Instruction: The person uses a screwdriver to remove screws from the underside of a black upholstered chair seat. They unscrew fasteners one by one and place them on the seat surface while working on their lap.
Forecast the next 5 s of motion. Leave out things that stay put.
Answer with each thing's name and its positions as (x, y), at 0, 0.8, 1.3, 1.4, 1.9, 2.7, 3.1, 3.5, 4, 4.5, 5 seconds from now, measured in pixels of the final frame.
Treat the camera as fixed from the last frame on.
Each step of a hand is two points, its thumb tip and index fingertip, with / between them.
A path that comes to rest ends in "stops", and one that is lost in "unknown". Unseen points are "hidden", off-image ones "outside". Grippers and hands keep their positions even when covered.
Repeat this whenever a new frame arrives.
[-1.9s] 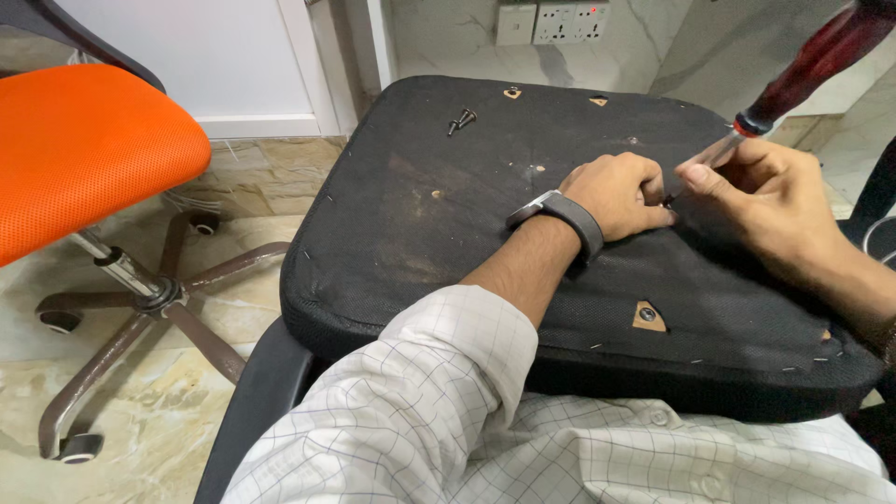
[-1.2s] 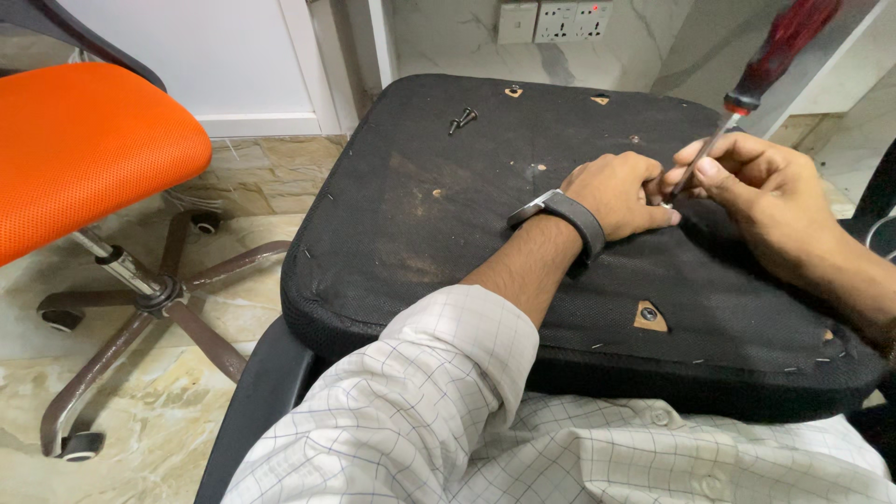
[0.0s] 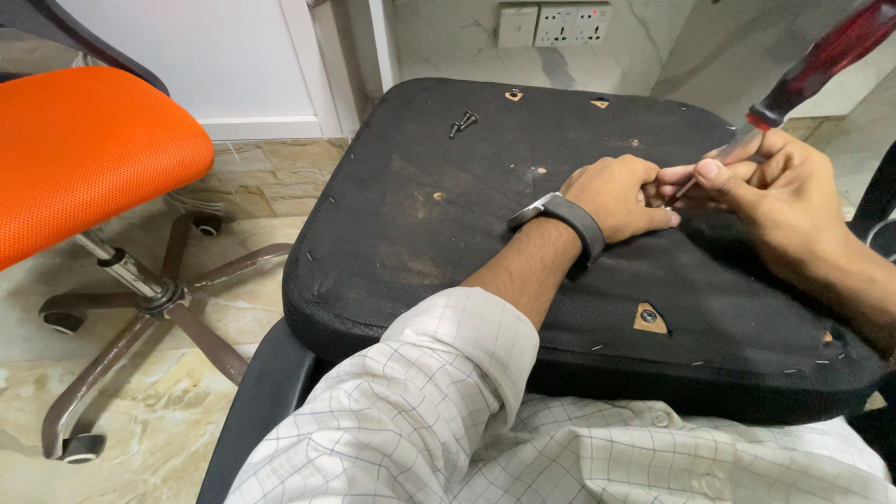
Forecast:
red and black screwdriver: (770, 108) (748, 113) (752, 100) (747, 97) (772, 108) (770, 103) (768, 107) (771, 109) (768, 105) (753, 99) (818, 158)
right hand: (710, 161)/(707, 165) (687, 178)/(699, 177) (700, 172)/(686, 166) (702, 168)/(696, 159) (711, 169)/(690, 177) (714, 162)/(690, 170) (705, 163)/(698, 166) (708, 168)/(698, 171) (699, 164)/(706, 173) (703, 162)/(679, 170) (760, 129)/(714, 170)

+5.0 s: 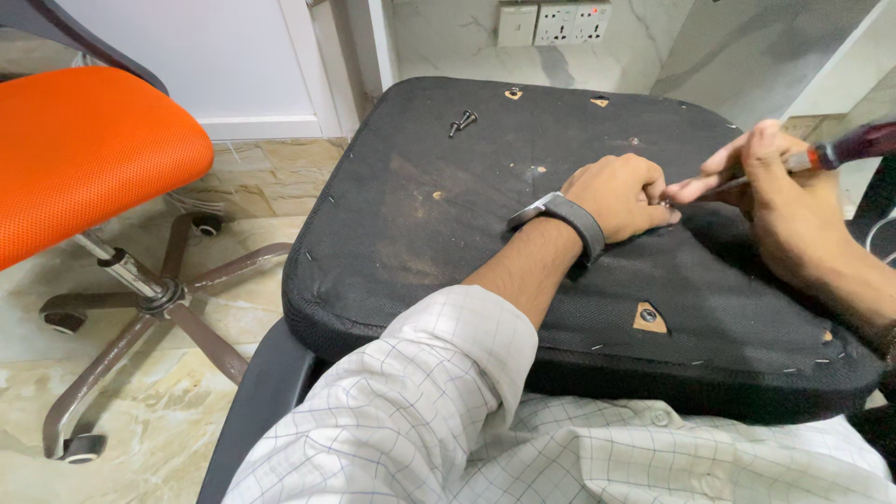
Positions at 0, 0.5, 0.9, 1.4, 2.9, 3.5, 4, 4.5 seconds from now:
red and black screwdriver: (820, 157) (812, 138) (791, 128) (769, 134) (710, 158) (727, 144) stops
left hand: (675, 220)/(646, 211) (706, 214)/(652, 212) (680, 214)/(675, 199) (685, 224)/(665, 202) (678, 210)/(664, 205) stops
right hand: (762, 128)/(715, 169) (765, 121)/(731, 163) (751, 135)/(741, 156) (734, 142)/(733, 162) (691, 183)/(695, 187) (703, 169)/(717, 182) stops

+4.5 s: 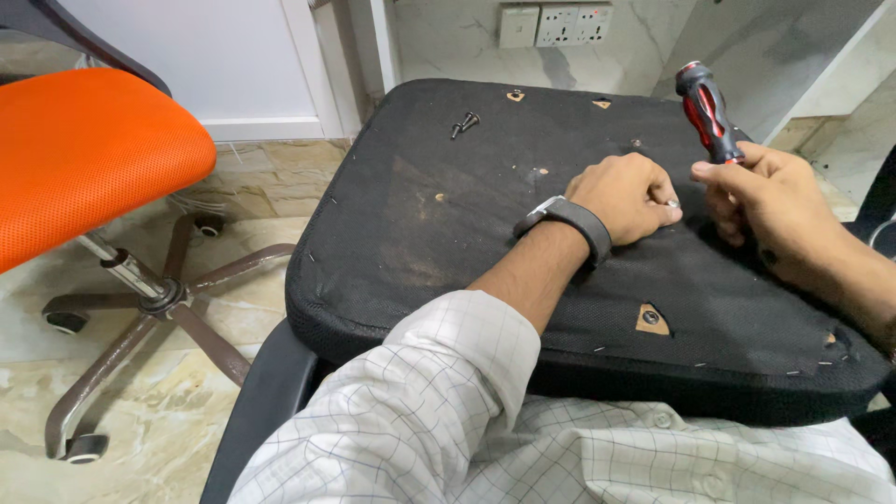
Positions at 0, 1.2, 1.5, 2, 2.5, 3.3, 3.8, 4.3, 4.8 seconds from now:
left hand: (676, 217)/(667, 208) (665, 214)/(649, 205) (694, 211)/(666, 206) (674, 223)/(669, 213) (685, 212)/(674, 198) (677, 214)/(672, 197) (676, 212)/(654, 206) (680, 218)/(650, 202) (690, 205)/(659, 190)

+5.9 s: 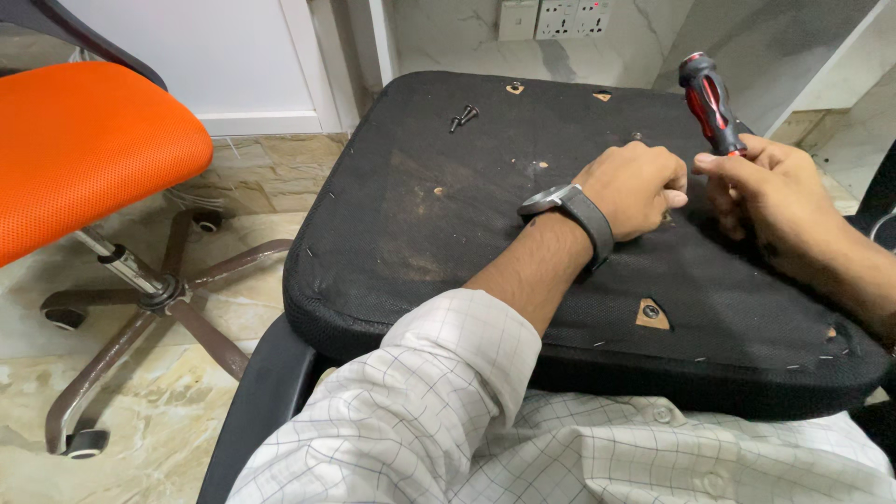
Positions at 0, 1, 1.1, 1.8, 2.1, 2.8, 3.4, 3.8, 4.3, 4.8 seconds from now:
silver bolt: hidden hidden hidden (671, 195) (676, 194) (674, 191) (672, 179) (610, 174) (545, 185) (542, 170)
left hand: (688, 198)/(677, 194) (689, 198)/(680, 194) (690, 197)/(678, 193) (681, 204)/(675, 201) (684, 206)/(673, 201) (682, 199)/(677, 197) (685, 194)/(646, 190) (607, 183)/(590, 172) (540, 197)/(517, 186) (400, 235)/(352, 227)

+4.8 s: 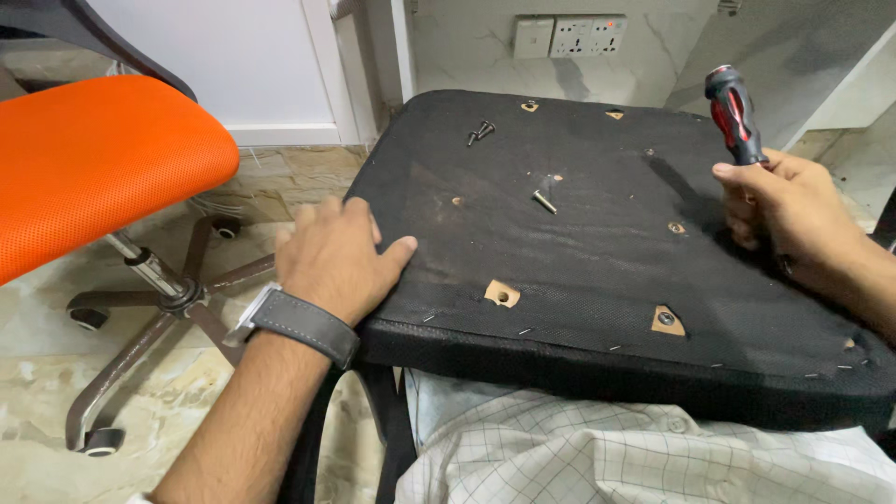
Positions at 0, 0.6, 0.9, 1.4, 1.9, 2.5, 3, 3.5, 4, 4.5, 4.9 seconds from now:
red and black screwdriver: (746, 148) (727, 146) (761, 130) (742, 111) (741, 111) (761, 137) (808, 205) (841, 285) (753, 184) (745, 125) (763, 128)
black upholstered chair seat: (581, 238) (580, 231) (582, 228) (570, 219) (564, 236) (552, 227) (544, 227) (551, 242) (565, 249) stops
left hand: (409, 248)/(363, 239) (493, 278)/(476, 241) (484, 272)/(480, 242) (453, 240)/(455, 216) (440, 241)/(429, 229) (330, 159)/(282, 158) (354, 147)/(284, 142) (386, 146)/(332, 116) (590, 200)/(545, 173) (670, 269)/(656, 233) (669, 256)/(659, 239)
right hand: (719, 173)/(740, 184) (721, 175)/(747, 169) (752, 150)/(770, 152) (733, 135)/(757, 123) (744, 138)/(752, 118) (771, 163)/(796, 155) (817, 241)/(842, 244) (860, 328)/(867, 316) (788, 210)/(780, 220) (769, 148)/(788, 187) (723, 152)/(719, 187)

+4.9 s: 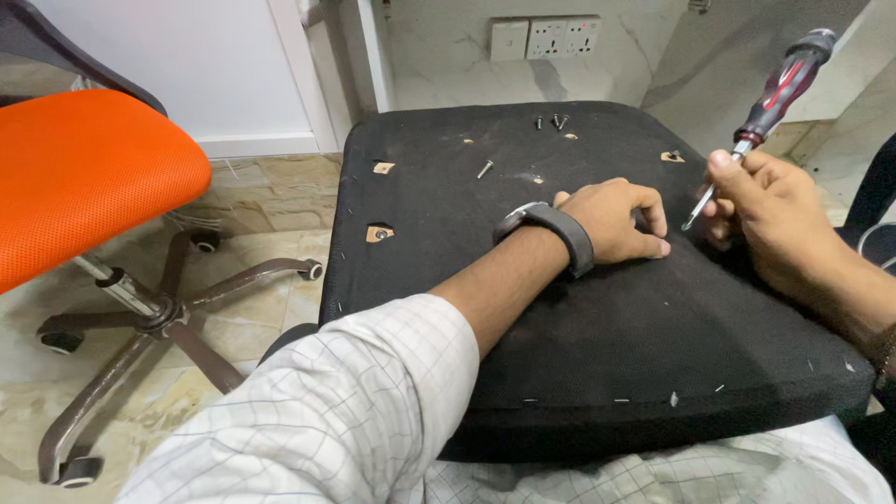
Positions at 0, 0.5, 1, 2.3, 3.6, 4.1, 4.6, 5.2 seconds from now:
red and black screwdriver: (753, 132) (747, 130) (733, 137) (689, 130) (729, 142) (749, 140) (728, 133) (738, 131)
left hand: (666, 255)/(656, 239) (670, 239)/(660, 231) (662, 240)/(652, 232) (671, 240)/(653, 222) (678, 243)/(650, 239) (674, 244)/(658, 226) (673, 244)/(645, 222) (677, 235)/(659, 225)
right hand: (716, 155)/(712, 189) (704, 173)/(695, 187) (688, 188)/(689, 196) (686, 192)/(681, 189) (698, 192)/(686, 192) (696, 183)/(694, 186) (693, 184)/(694, 185) (698, 182)/(679, 185)

